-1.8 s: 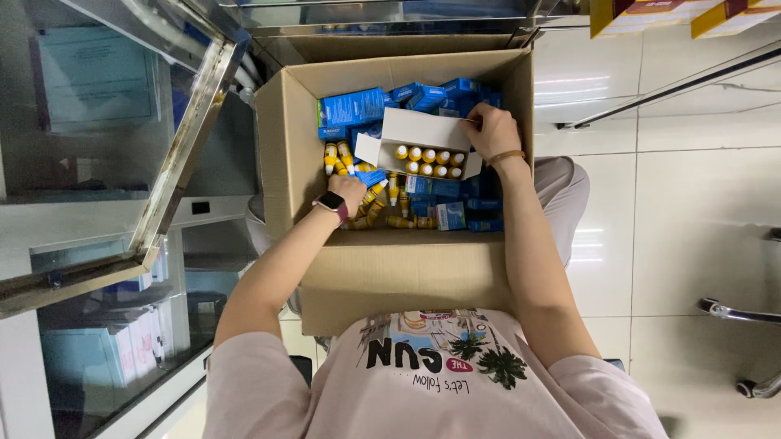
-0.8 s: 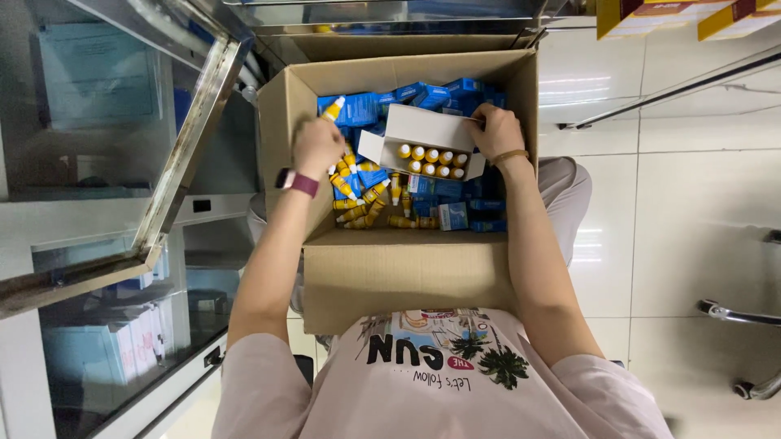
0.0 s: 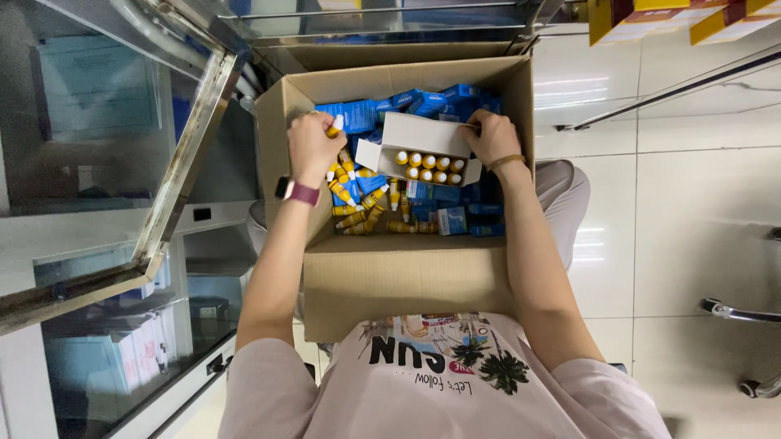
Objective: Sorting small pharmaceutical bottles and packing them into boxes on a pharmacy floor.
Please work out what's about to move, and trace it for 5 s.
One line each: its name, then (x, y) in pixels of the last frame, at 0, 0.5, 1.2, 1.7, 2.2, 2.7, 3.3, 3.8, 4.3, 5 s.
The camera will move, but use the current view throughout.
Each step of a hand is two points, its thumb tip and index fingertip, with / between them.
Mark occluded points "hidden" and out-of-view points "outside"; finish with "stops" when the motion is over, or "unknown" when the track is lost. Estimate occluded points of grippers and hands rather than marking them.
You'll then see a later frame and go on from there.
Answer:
small yellow bottle with white cap: (334, 127) (396, 166) stops
small yellow bottle with white cap: hidden hidden hidden (379, 188) (384, 152) stops
small yellow bottle with white cap: hidden hidden hidden hidden hidden hidden hidden (377, 182) (379, 155) (389, 170)
left hand: (334, 136)/(331, 122) (401, 168)/(400, 157) (349, 184)/(347, 189) (367, 198)/(362, 200) (379, 154)/(380, 152) (377, 141)/(378, 145) (357, 178)/(355, 180) (383, 206)/(381, 209) (375, 167)/(374, 164) (382, 168)/(380, 169)

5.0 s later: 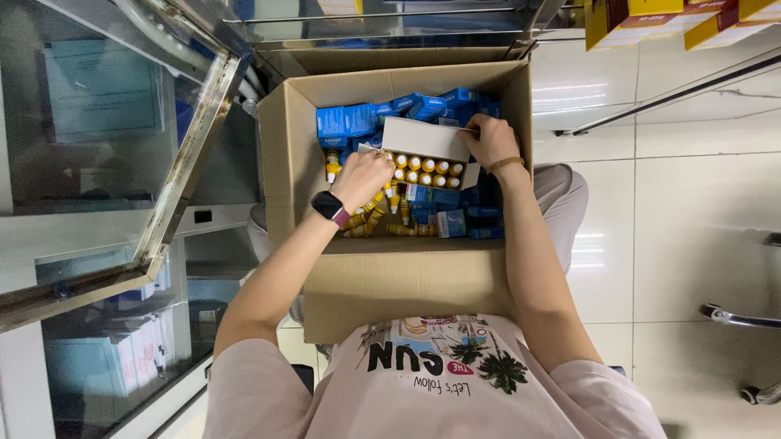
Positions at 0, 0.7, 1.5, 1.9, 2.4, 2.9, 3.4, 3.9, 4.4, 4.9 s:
yellow carton with white interior: (423, 157) (423, 158) (411, 168) (408, 161) (410, 166) (414, 165) (711, 82) outside stops
yellow carton with white interior: (340, 6) (340, 6) (340, 6) (340, 6) (340, 6) (340, 6) (340, 6) (340, 6) (340, 6) outside
left hand: (380, 171)/(378, 173) (387, 159)/(376, 151) (372, 164)/(380, 143) (386, 168)/(379, 136) (392, 164)/(381, 141) (382, 156)/(376, 141) (379, 147)/(378, 142) (380, 149)/(378, 143) (380, 55)/(350, 28) outside
right hand: (460, 134)/(469, 130) (468, 141)/(466, 133) (431, 188)/(413, 146) (429, 176)/(408, 145) (422, 196)/(405, 156) (443, 185)/(412, 156) (707, 148)/(750, 94) outside outside (557, 98)/(583, 67)

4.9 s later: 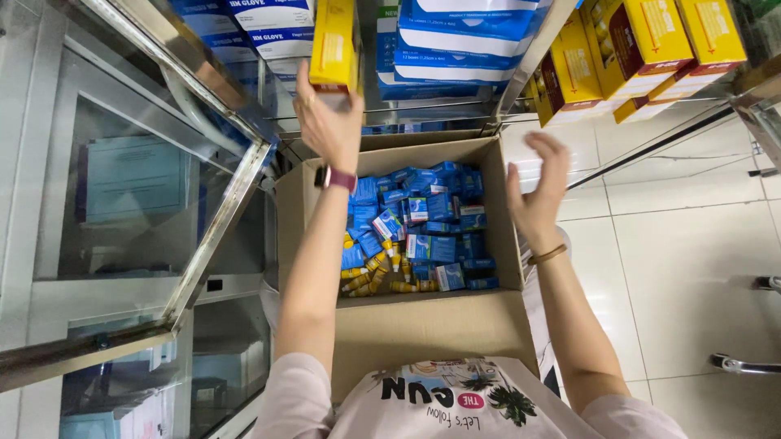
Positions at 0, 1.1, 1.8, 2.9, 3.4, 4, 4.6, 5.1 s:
yellow carton with white interior: (334, 46) (436, 220) (434, 215) (429, 222) (434, 221) (419, 224) (423, 215) (423, 216)
small yellow bottle with white cap: hidden hidden hidden (407, 252) (434, 238) (441, 231) (447, 224) (447, 224)
left hand: (352, 93)/(301, 64) (422, 226)/(392, 199) (396, 214)/(395, 221) (400, 263)/(396, 265) (440, 241)/(436, 235) (449, 232)/(450, 228) (382, 264)/(383, 262) (377, 271)/(377, 268)
right hand: (512, 163)/(527, 139) (446, 212)/(437, 196) (457, 189)/(460, 187) (458, 198)/(458, 195) (468, 215)/(467, 193) (462, 213)/(460, 203) (457, 211)/(455, 199) (453, 211)/(452, 199)

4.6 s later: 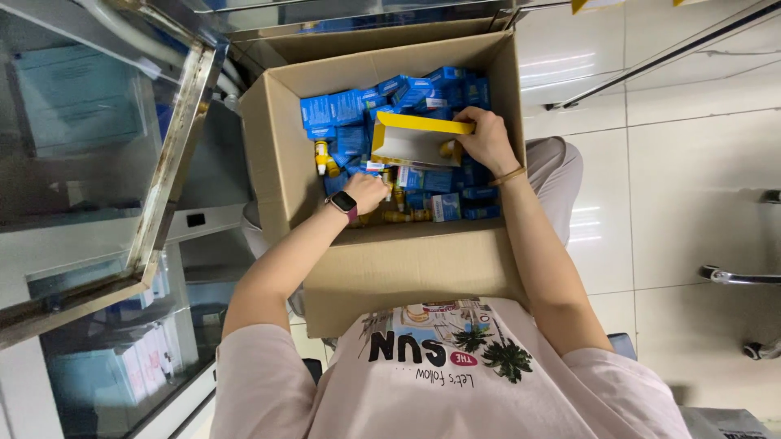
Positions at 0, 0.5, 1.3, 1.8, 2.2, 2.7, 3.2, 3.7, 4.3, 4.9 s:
small yellow bottle with white cap: hidden (375, 182) (441, 155) (445, 163) stops
small yellow bottle with white cap: hidden hidden hidden hidden hidden (427, 175) (433, 148) stops
left hand: (375, 196)/(376, 194) (370, 202)/(370, 200) (442, 167)/(435, 165) (373, 198)/(370, 194) (368, 184)/(369, 186) (425, 185)/(419, 172) (426, 152)/(424, 154) (406, 160)/(406, 158) (361, 205)/(360, 208) (405, 217)/(403, 207)

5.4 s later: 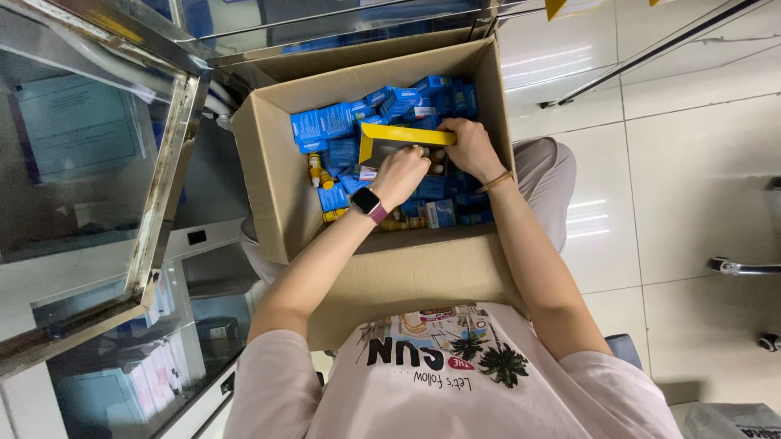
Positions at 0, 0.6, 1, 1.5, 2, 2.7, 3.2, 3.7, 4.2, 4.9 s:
small yellow bottle with white cap: (315, 165) (315, 165) (316, 160) (392, 195) (413, 145) (409, 151) stops
left hand: (415, 167)/(417, 165) (352, 184)/(346, 187) (330, 162)/(328, 160) (380, 186)/(383, 191) (408, 149)/(416, 135) (352, 211)/(354, 211) (357, 212)/(353, 215) (395, 177)/(398, 168) (401, 162)/(405, 163) (354, 213)/(350, 215)

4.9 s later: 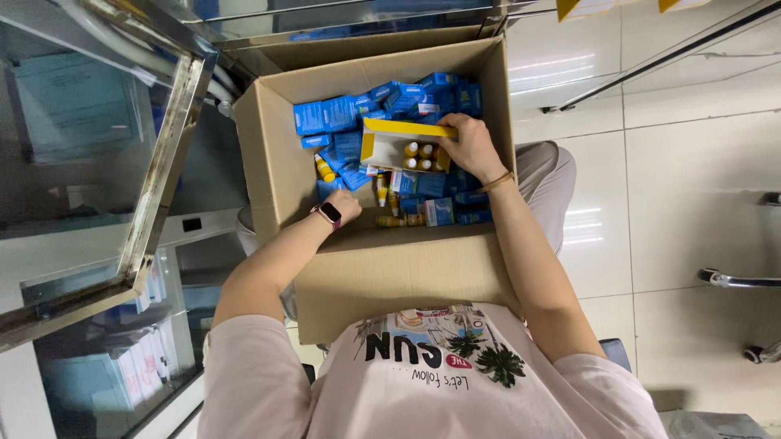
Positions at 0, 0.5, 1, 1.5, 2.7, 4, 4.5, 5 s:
small yellow bottle with white cap: hidden (386, 202) (399, 145) stops
small yellow bottle with white cap: (381, 191) (381, 190) (381, 189) (381, 187) (390, 165) (395, 161) stops
small yellow bottle with white cap: (393, 202) (393, 202) (393, 202) (393, 202) (393, 202) (393, 203) (382, 177) (383, 144)
left hand: (352, 209)/(349, 211) (383, 210)/(382, 197) (395, 155)/(400, 149) (381, 204)/(378, 204) (392, 170)/(389, 163) (386, 209)/(381, 207) (389, 187)/(388, 180) (381, 152)/(385, 149)

